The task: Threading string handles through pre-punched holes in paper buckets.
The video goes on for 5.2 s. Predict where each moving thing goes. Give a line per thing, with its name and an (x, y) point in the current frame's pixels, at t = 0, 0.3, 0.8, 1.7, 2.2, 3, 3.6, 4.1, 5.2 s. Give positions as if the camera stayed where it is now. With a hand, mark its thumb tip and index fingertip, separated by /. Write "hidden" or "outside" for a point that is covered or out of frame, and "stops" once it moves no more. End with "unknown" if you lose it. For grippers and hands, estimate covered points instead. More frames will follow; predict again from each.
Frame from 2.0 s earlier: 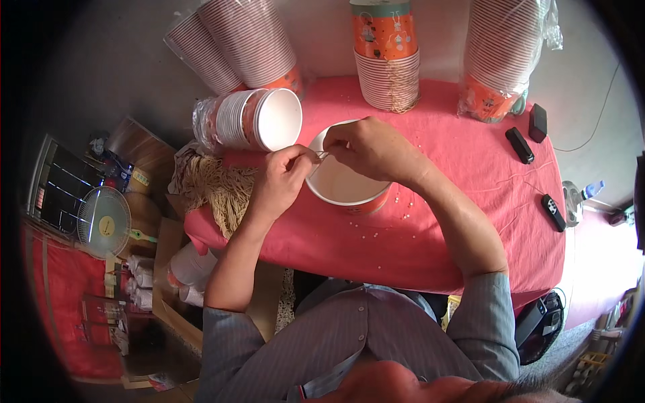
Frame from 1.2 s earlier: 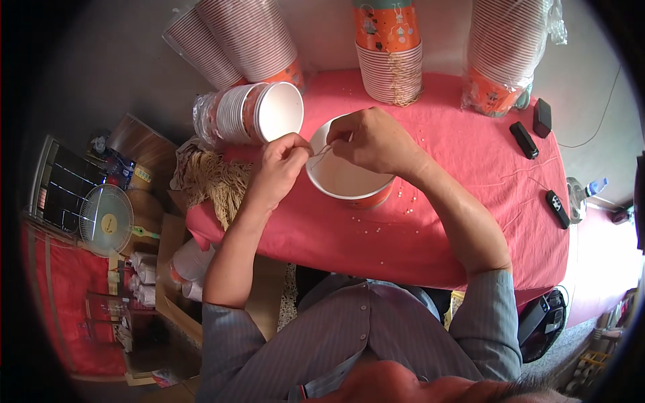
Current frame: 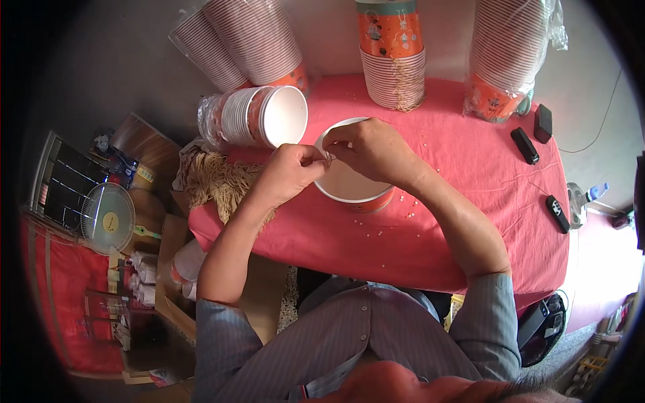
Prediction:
tan string handle: (329, 157) (334, 158) (329, 158) (333, 160) (331, 159) (323, 162) (326, 159) (329, 180) (338, 172)
left hand: (321, 166)/(325, 168) (327, 168)/(329, 169) (324, 167)/(330, 161) (327, 168)/(328, 165) (324, 166)/(330, 161) (298, 167)/(303, 165) (299, 174)/(302, 174) (291, 170)/(296, 167) (307, 178)/(311, 175)
right hand: (335, 150)/(332, 147) (338, 153)/(335, 150) (337, 155)/(334, 158) (348, 159)/(338, 151) (346, 160)/(340, 154) (349, 155)/(341, 149) (347, 150)/(340, 143) (355, 159)/(341, 147) (357, 127)/(349, 112)

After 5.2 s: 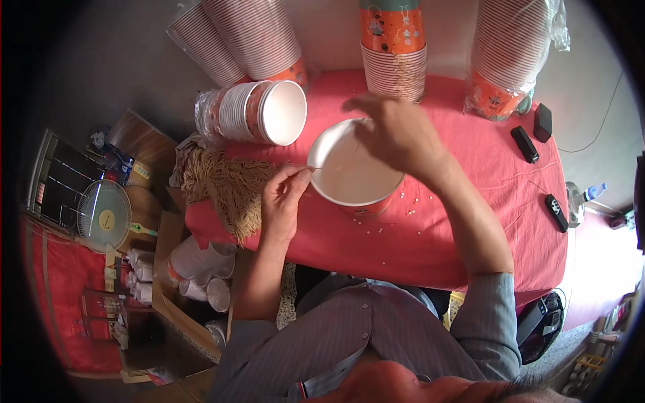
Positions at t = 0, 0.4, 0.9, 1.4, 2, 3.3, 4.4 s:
orange paper bucket: (357, 169) (370, 164) (376, 162) (379, 161) (376, 159) (333, 166) (392, 1)
tan string handle: (338, 168) (325, 169) (326, 169) (326, 171) (324, 177) hidden hidden
left hand: (307, 174)/(310, 171) (316, 178)/(317, 170) (322, 176)/(324, 170) (327, 176)/(328, 170) (331, 178)/(330, 171) (281, 141)/(285, 140) (303, 216)/(301, 211)
right hand: (358, 123)/(350, 107) (336, 170)/(333, 166) (332, 165)/(332, 162) (327, 170)/(331, 169) (329, 180)/(332, 182) (364, 182)/(349, 133) outside

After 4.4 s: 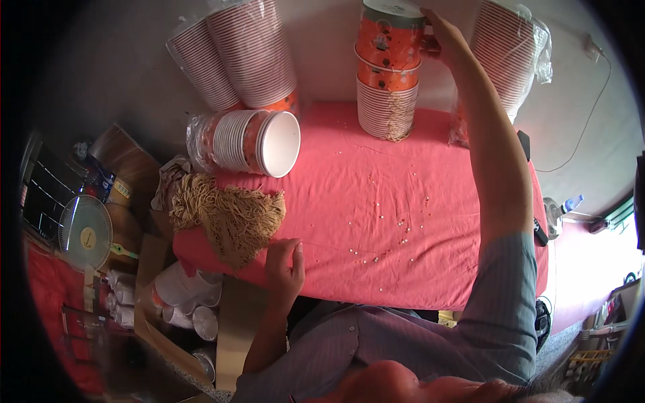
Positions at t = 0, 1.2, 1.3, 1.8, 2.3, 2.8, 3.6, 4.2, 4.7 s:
orange paper bucket: (390, 37) (391, 57) (385, 58) (393, 55) (387, 59) stops
orange paper bucket: (278, 144) (278, 144) (278, 144) (278, 144) (278, 144) (278, 144) (278, 136) (321, 153) (324, 156)
left hand: (300, 247)/(298, 242) (303, 247)/(304, 242) (301, 249)/(302, 244) (304, 248)/(304, 244) (303, 250)/(301, 245) (295, 243)/(295, 235) (261, 155)/(258, 148) (236, 165)/(234, 160) (237, 199)/(235, 195)
right hand: (421, 8)/(418, 21) (410, 72)/(406, 73) (407, 70)/(402, 73) (409, 42)/(414, 37) (375, 37)/(372, 33) (288, 165)/(286, 157) (265, 169)/(272, 171) (337, 160)/(336, 153) (343, 169)/(342, 164)

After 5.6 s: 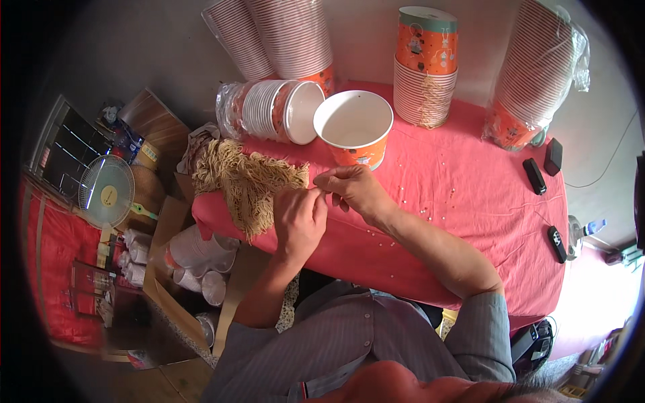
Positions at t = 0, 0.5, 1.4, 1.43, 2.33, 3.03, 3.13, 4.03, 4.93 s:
orange paper bucket: (355, 130) (355, 130) (352, 137) (352, 139) (342, 154) (335, 155) (335, 155) (319, 160) (319, 171)
tan string handle: (319, 188) (336, 178) (399, 186) (398, 186) (390, 189) (384, 191) (385, 191) (386, 191) (383, 197)
left hand: (322, 195)/(319, 191) (340, 201)/(338, 194) (305, 155)/(310, 142) (317, 155)/(318, 143) (323, 170)/(321, 171) (329, 169)/(325, 170) (330, 169)/(327, 168) (343, 150)/(342, 134) (314, 174)/(305, 180)
right hand: (321, 178)/(317, 184) (335, 156)/(331, 162) (407, 104)/(406, 100) (406, 105)/(405, 101) (361, 144)/(359, 140) (359, 144)/(357, 137) (359, 144)/(357, 137) (362, 146)/(362, 143) (347, 154)/(343, 155)

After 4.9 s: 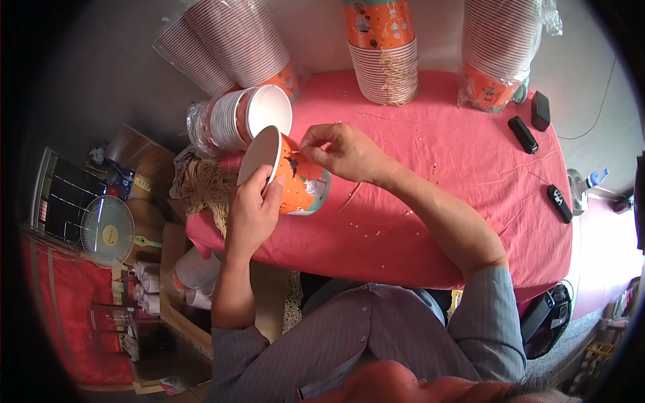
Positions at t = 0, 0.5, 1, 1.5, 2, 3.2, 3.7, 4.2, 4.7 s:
orange paper bucket: (285, 174) (286, 178) (289, 177) (285, 176) (285, 176) (295, 183) stops
tan string handle: (358, 187) (356, 189) (357, 189) (356, 188) (363, 179) (360, 172) (328, 120) (323, 123) (343, 131)
left hand: (281, 178)/(274, 186) (289, 186)/(282, 186) (293, 186)/(286, 187) (306, 185)/(299, 183) (306, 163)/(304, 156) (308, 128)/(308, 118) (318, 140)/(325, 143) (321, 136)/(324, 142) (324, 132)/(326, 137)
right hand: (312, 151)/(308, 152) (317, 157)/(311, 153) (319, 157)/(314, 151) (320, 157)/(317, 150) (330, 155)/(327, 154) (317, 148)/(312, 149) (319, 119)/(313, 134) (326, 107)/(319, 126) (339, 93)/(335, 98)

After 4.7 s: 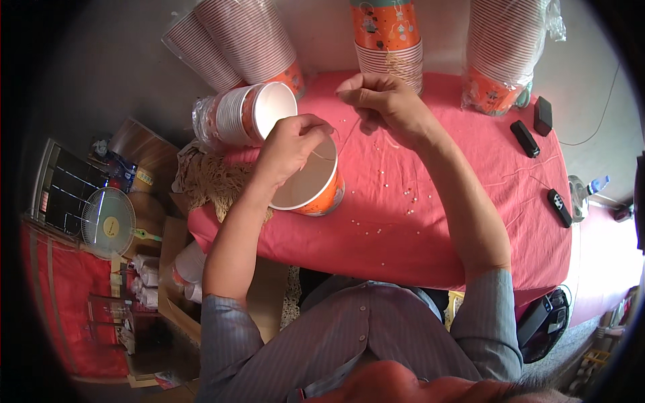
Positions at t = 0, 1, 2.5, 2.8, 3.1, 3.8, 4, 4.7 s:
tan string handle: (348, 128) (340, 150) (347, 154) (344, 153) (340, 151) (341, 150) (340, 150) (347, 157)
left hand: (329, 129)/(331, 134) (329, 127)/(332, 137) (331, 142)/(338, 145) (325, 136)/(333, 141) (321, 133)/(329, 141) (314, 136)/(323, 147) (315, 138)/(323, 149) (324, 146)/(333, 148)
right hand: (345, 90)/(341, 95) (353, 146)/(353, 139) (342, 130)/(342, 127) (345, 131)/(343, 126) (344, 140)/(342, 133) (340, 137)/(339, 130) (341, 134)/(339, 128) (345, 139)/(341, 134)

